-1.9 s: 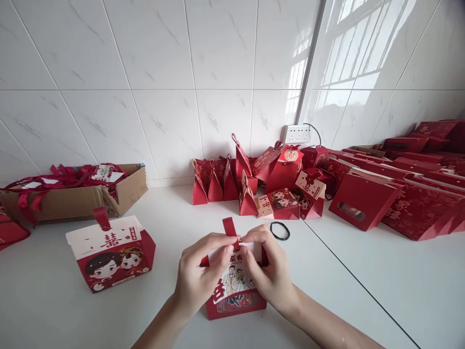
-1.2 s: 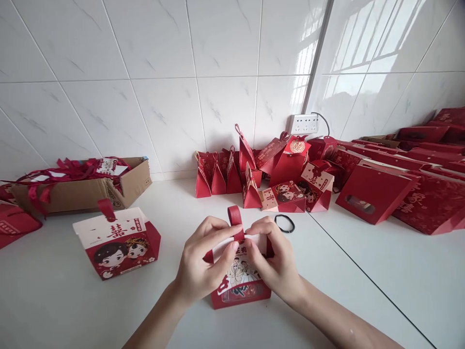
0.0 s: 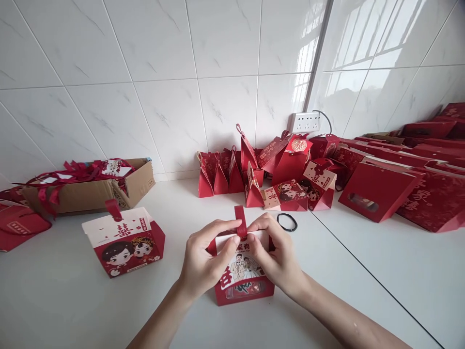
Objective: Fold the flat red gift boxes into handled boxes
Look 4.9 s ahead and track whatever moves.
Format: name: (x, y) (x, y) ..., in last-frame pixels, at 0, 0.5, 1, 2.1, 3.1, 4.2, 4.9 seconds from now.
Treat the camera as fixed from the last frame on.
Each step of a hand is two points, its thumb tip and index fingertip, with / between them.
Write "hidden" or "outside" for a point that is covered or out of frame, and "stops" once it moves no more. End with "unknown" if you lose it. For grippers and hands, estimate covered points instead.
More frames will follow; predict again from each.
left hand: (237, 236)/(244, 226) (237, 239)/(228, 229) (239, 243)/(240, 238) (239, 240)/(242, 243) (239, 240)/(239, 247) (230, 246)/(244, 244) (230, 248)/(243, 243)

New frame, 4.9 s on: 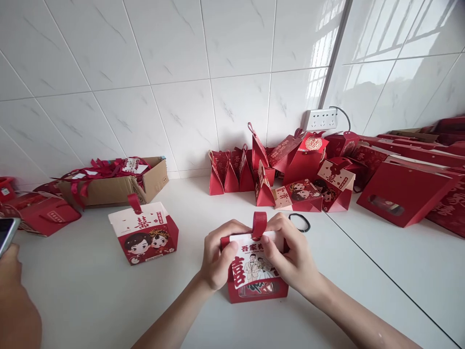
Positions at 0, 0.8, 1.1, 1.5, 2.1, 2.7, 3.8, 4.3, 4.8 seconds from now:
left hand: (241, 243)/(254, 238) (251, 235)/(255, 240) (252, 234)/(255, 241) (252, 237)/(252, 241) (248, 238)/(248, 240) (250, 236)/(249, 244) (251, 239)/(250, 243) (250, 238)/(250, 244) (251, 238)/(247, 246)

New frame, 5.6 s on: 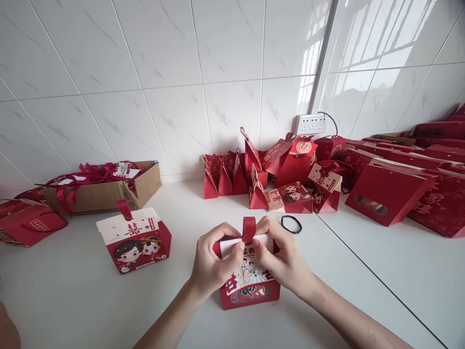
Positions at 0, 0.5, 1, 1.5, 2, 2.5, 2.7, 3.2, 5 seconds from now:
red window gift box with white wedding card: (249, 271) (248, 270) (268, 223) (273, 222) (259, 217) (243, 214) (242, 207) (245, 208) (262, 220)
left hand: (242, 241)/(240, 247) (244, 239)/(243, 246) (252, 243)/(237, 210) (242, 242)/(233, 233) (248, 251)/(218, 209) (229, 226)/(208, 196) (216, 211)/(211, 196) (209, 215)/(216, 200) unknown
right hand: (253, 236)/(254, 245) (253, 237)/(253, 246) (308, 198)/(306, 209) (305, 203)/(293, 185) (276, 198)/(272, 201) (268, 199)/(265, 209) (271, 201)/(268, 206) (283, 207)/(266, 209) (300, 234)/(285, 210)

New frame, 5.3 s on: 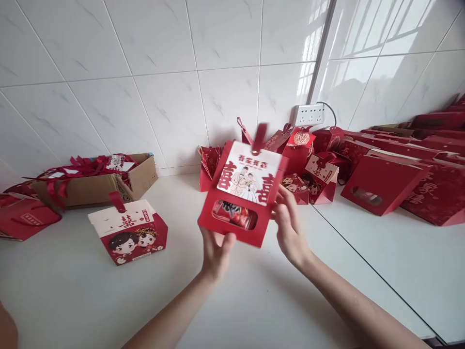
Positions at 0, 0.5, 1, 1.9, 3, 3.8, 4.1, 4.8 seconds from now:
red window gift box with white wedding card: (243, 194) (245, 204) (249, 194) (245, 224) (233, 222) (231, 236) stops
left hand: (235, 233)/(214, 207) (254, 254)/(244, 215) (237, 229)/(227, 215) (253, 250)/(233, 219) (221, 217)/(218, 213) (227, 218)/(222, 224) stops
right hand: (281, 208)/(271, 186) (280, 239)/(289, 183) (272, 192)/(262, 189) (247, 217)/(234, 230) (251, 218)/(250, 207) (236, 232)/(237, 217) stops

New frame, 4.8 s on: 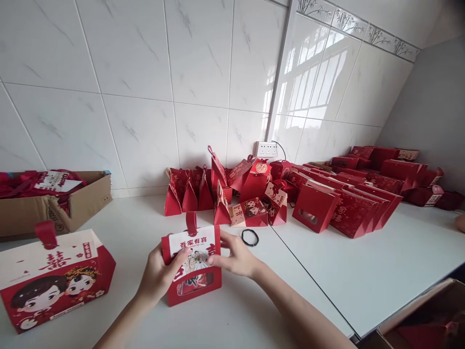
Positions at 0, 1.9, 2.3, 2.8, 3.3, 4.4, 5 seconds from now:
red window gift box with white wedding card: (193, 264) (191, 267) (192, 265) (191, 264) (192, 266) (152, 239) (152, 239)
small red cartoon couple gift box: (275, 203) (233, 226) (226, 210) (281, 189) (283, 212) stops
red cartoon couple gift box with gold strap: (248, 212) (248, 212) (248, 212) (248, 212) (245, 215) (206, 255) (193, 283)
left hand: (192, 245)/(188, 249) (191, 246)/(189, 245) (192, 246)/(189, 248) (192, 246)/(188, 249) (192, 246)/(188, 248) (178, 245)/(173, 229) (184, 245)/(179, 242)
right hand: (202, 260)/(201, 240) (244, 215)/(238, 210) (245, 206)/(249, 213) (282, 204)/(286, 197) (260, 216)/(251, 213) (217, 249)/(213, 248) (205, 266)/(196, 271)

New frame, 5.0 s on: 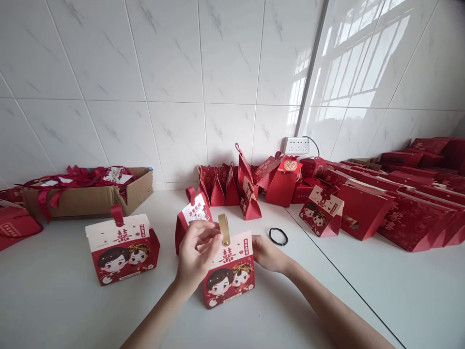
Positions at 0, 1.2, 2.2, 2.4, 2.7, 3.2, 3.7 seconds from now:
red cartoon couple gift box with gold strap: (229, 269) (249, 228) (237, 215) (245, 211) (252, 220) (279, 199) (307, 212)
left hand: (220, 235)/(215, 232) (242, 250)/(235, 231) (229, 235)/(220, 216) (228, 238)/(226, 221) (218, 248)/(223, 227) (201, 223)/(177, 210) (197, 219)/(194, 218)
right hand: (237, 257)/(228, 260) (246, 229)/(243, 232) (253, 226)/(245, 237) (260, 216)/(255, 223) (259, 221)/(266, 223) (279, 210)/(290, 208) (291, 216)/(297, 216)

